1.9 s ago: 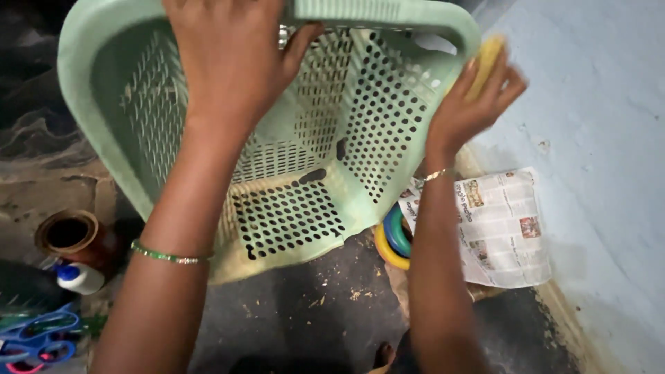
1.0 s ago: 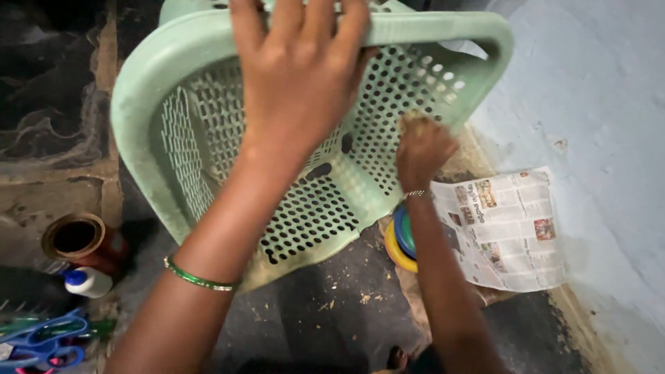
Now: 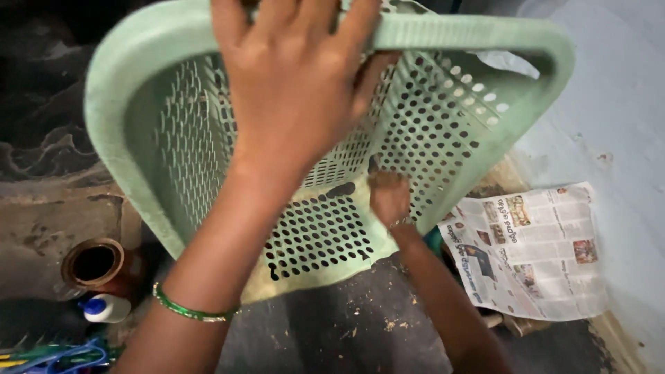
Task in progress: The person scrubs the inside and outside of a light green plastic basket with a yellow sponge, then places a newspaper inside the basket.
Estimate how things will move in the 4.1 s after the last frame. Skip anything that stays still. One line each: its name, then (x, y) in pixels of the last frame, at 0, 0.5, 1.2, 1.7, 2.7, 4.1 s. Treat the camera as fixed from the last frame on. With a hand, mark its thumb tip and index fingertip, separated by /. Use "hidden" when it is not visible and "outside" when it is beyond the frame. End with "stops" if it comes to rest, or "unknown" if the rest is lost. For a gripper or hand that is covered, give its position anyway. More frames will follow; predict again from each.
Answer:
light green plastic basket: (322, 140) (319, 139) (330, 131) (331, 149) (329, 144) (268, 141)
yellow sponge: (378, 181) hidden hidden (388, 120) (375, 86) hidden
left hand: (370, 60)/(360, 5) (369, 67)/(352, 34) (376, 66)/(362, 29) (384, 78)/(363, 43) (349, 96)/outside (181, 86)/(146, 20)
right hand: (375, 186)/(374, 180) (382, 121)/(386, 112) (410, 71)/(412, 61) (387, 132)/(380, 118) (339, 93)/(344, 76) (245, 104)/(245, 94)

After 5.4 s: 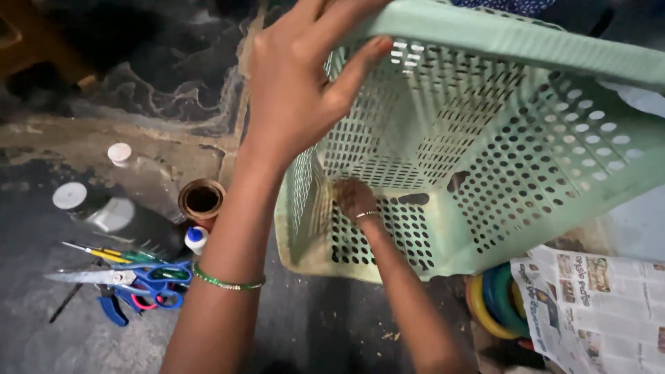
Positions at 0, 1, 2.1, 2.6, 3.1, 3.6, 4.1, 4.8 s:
light green plastic basket: (442, 135) (443, 144) (454, 158) (457, 160) (447, 163) (456, 159) (469, 154) (442, 159)
yellow sponge: (339, 190) (322, 221) (323, 240) (296, 275) (600, 28) (280, 230) (344, 75) outside
left hand: (382, 48)/(380, 2) (381, 42)/(374, 3) (379, 25)/(357, 6) outside outside (286, 2)/outside (291, 28)/(306, 60) (269, 33)/(285, 71)
right hand: (338, 198)/(335, 191) (323, 233)/(317, 226) (327, 247)/(322, 234) (301, 264)/(295, 251) (550, 31)/outside (291, 245)/(292, 229) (331, 114)/(327, 61) outside

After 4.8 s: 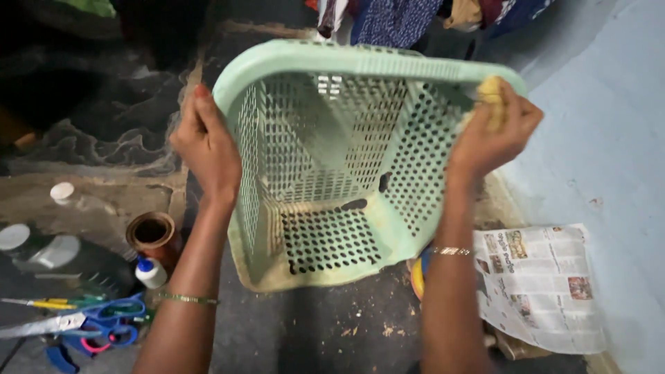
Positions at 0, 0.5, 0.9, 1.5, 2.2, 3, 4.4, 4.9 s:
light green plastic basket: (348, 161) (352, 156) (355, 156) (343, 162) (372, 108) (321, 125) (322, 152) (328, 142)
yellow sponge: (490, 101) (482, 60) (548, 126) (523, 144) (346, 280) (296, 269) (316, 70) (290, 158)
left hand: (203, 89)/(221, 114) (204, 89)/(223, 113) (245, 65)/(232, 74) (246, 44)/(187, 22) outside (257, 22)/(279, 28) (282, 26)/(306, 44) (285, 17)/(308, 43)
right hand: (483, 96)/(495, 75) (480, 73)/(501, 42) (561, 117)/(547, 109) (487, 144)/(500, 131) (316, 239)/(336, 255) (324, 255)/(311, 228) (304, 75)/(310, 51) (269, 175)/(275, 133)

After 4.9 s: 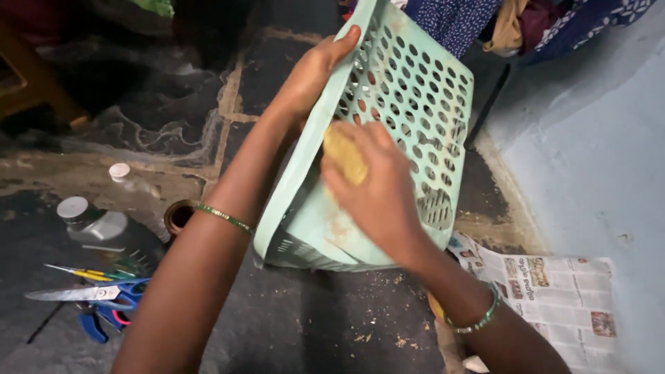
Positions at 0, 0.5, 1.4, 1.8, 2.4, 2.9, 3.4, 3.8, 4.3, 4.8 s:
light green plastic basket: (374, 145) (365, 160) (378, 182) (386, 172) (387, 164) (394, 155) (346, 187) (350, 183) (347, 184) (343, 180)
yellow sponge: (344, 154) (366, 101) (352, 131) (321, 193) (330, 184) (380, 115) (369, 128) (339, 160) (346, 150) (347, 168)
left hand: (352, 30)/(365, 55) (301, 163)/(308, 154) (361, 44)/(381, 70) (377, 36)/(385, 71) (367, 24)/(375, 60) (312, 170)/(314, 175) (330, 129)/(331, 153) (324, 118)/(320, 142) (322, 114)/(319, 143) (326, 107)/(320, 135)
right hand: (324, 168)/(334, 130) (353, 96)/(360, 76) (347, 138)/(364, 98) (320, 197)/(331, 166) (324, 186)/(333, 155) (367, 115)/(375, 97) (362, 131)/(370, 117) (332, 163)/(338, 144) (332, 145)/(342, 130) (340, 170)/(347, 153)

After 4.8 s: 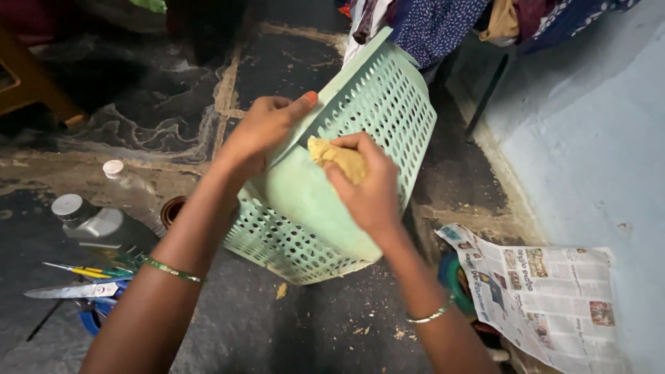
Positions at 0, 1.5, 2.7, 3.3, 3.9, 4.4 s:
light green plastic basket: (335, 171) (330, 160) (329, 179) (367, 144) (376, 136) (388, 133)
yellow sponge: (338, 159) (375, 168) (433, 110) (328, 126) (349, 94) (357, 115)
left hand: (314, 95)/(311, 124) (296, 147)/(292, 115) (272, 178)/(268, 176) (329, 36)/(339, 81) (337, 24)/(353, 55) (307, 125)/(314, 129)
right hand: (330, 161)/(337, 144) (365, 179)/(379, 161) (419, 113)/(436, 94) (319, 139)/(332, 104) (334, 108)/(353, 90) (336, 114)/(353, 98)

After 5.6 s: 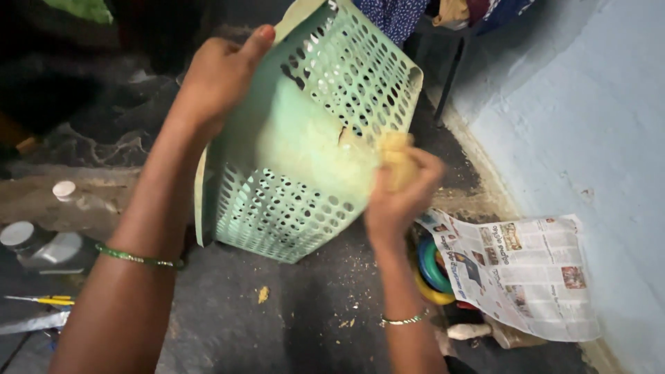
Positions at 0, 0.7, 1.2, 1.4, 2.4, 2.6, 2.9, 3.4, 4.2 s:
light green plastic basket: (306, 135) (284, 107) (274, 142) (275, 139) (281, 132) (282, 126) (290, 128) (292, 126) (297, 124)
yellow sponge: (396, 159) (431, 203) (421, 192) (364, 163) (326, 88) (406, 121) (314, 74) (391, 84) outside
left hand: (274, 33)/(265, 79) (143, 102)/(165, 93) (168, 187)/(184, 176) (174, 181)/(187, 174) stops
right hand: (387, 169)/(408, 160) (434, 200)/(435, 198) (423, 187)/(433, 184) (361, 165)/(381, 152) (332, 104)/(333, 85) (400, 121)/(408, 109) (328, 99)/(330, 75) (387, 88)/(397, 72) outside

